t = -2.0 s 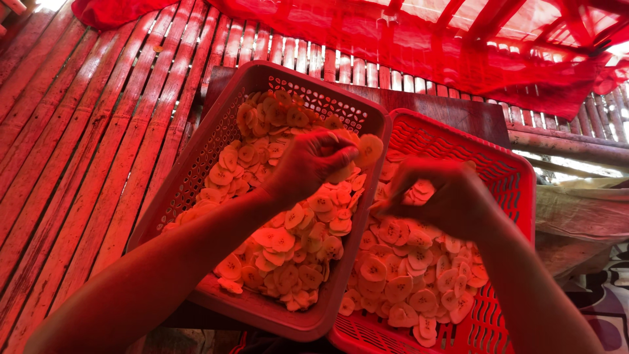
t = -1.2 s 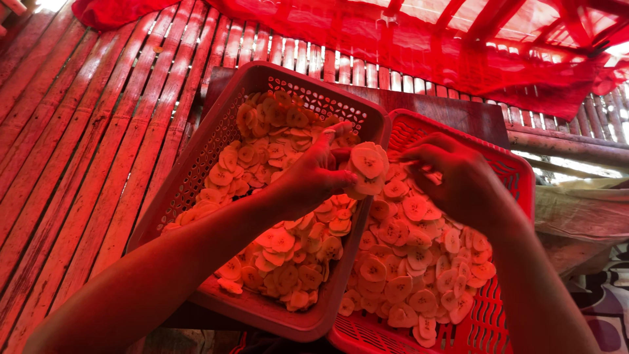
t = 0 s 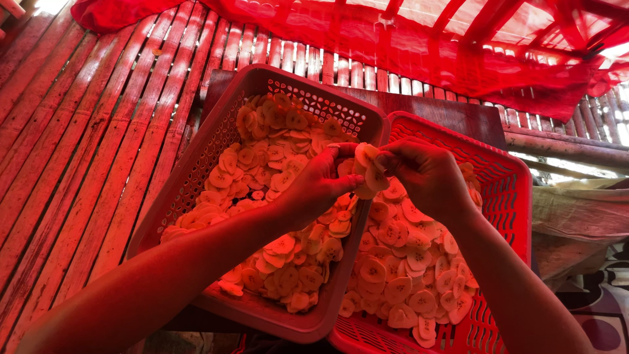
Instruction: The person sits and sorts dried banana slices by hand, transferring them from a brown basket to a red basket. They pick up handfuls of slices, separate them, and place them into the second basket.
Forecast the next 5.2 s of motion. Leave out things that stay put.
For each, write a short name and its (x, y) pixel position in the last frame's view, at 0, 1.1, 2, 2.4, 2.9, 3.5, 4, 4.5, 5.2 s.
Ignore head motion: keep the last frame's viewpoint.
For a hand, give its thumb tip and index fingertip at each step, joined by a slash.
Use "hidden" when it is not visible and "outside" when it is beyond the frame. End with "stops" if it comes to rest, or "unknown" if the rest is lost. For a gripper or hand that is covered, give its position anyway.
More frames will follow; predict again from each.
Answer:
handful of banana slices: (367, 170) (363, 160) (367, 176) (368, 175) (365, 173) (348, 172) (347, 178) (345, 181) (361, 178)
single banana slice: hidden hidden hidden (388, 162) (412, 153) hidden hidden hidden hidden
left hand: (360, 177)/(363, 152) (354, 165)/(362, 141) (365, 175)/(372, 154) (365, 175)/(372, 154) (361, 171)/(364, 139) (347, 160)/(360, 156) (351, 163)/(362, 164) (359, 157)/(361, 174) (360, 168)/(368, 172)
right hand: (383, 160)/(379, 154) (373, 180)/(380, 164) (374, 173)/(386, 162) (403, 158)/(393, 159) (440, 149)/(428, 148) (431, 182)/(429, 164) (402, 185)/(403, 175) (406, 166)/(406, 159) (461, 164)/(455, 151)

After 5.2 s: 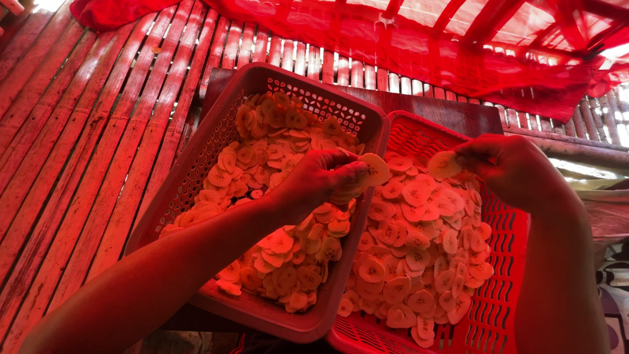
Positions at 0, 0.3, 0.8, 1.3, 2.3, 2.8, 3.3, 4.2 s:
handful of banana slices: (359, 177) (365, 190) (360, 173) (367, 167) (373, 164) (372, 169) (375, 190) (370, 175)
left hand: (358, 167)/(366, 172) (364, 178)/(375, 180) (348, 165)/(359, 136) (368, 188)/(356, 125) (358, 180)/(368, 151) (359, 187)/(374, 154) (369, 197)/(387, 175) (361, 179)/(376, 158)
right hand: (460, 164)/(453, 151) (459, 155)/(456, 144) (403, 239)/(408, 227) (367, 182)/(384, 163) (410, 157)/(401, 158) (398, 186)/(396, 162) (389, 197)/(376, 171) (429, 209)/(424, 204)

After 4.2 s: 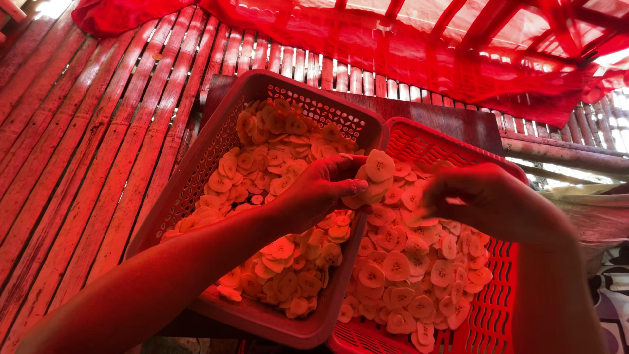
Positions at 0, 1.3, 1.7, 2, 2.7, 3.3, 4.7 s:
handful of banana slices: (371, 180) (377, 189) (370, 168) (375, 172) (374, 194) (372, 187) (363, 183)
left hand: (362, 183)/(377, 163) (361, 195)/(368, 153) (361, 185)/(361, 139) (362, 183)/(365, 150) (364, 194)/(371, 159) (352, 190)/(368, 155) (358, 172)/(362, 153)
right hand: (430, 214)/(425, 208) (421, 173)/(425, 153) (377, 179)/(378, 170) (394, 172)/(385, 171) (393, 188)/(386, 173) (419, 180)/(424, 166) (377, 196)/(382, 172)

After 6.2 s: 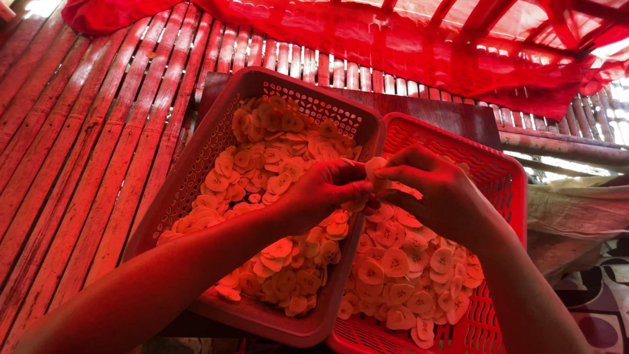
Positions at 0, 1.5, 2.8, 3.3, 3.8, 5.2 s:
single banana slice: (377, 170) (416, 211) hidden hidden hidden hidden
left hand: (366, 184)/(378, 181) (352, 186)/(362, 153) (359, 184)/(365, 156) (327, 130)/(334, 125) (273, 209)/(249, 209) (272, 238)/(282, 213)
right hand: (385, 202)/(381, 175) (424, 201)/(421, 193) (426, 209)/(425, 200) (435, 202)/(443, 194) (410, 203)/(411, 184) (397, 217)/(396, 198)

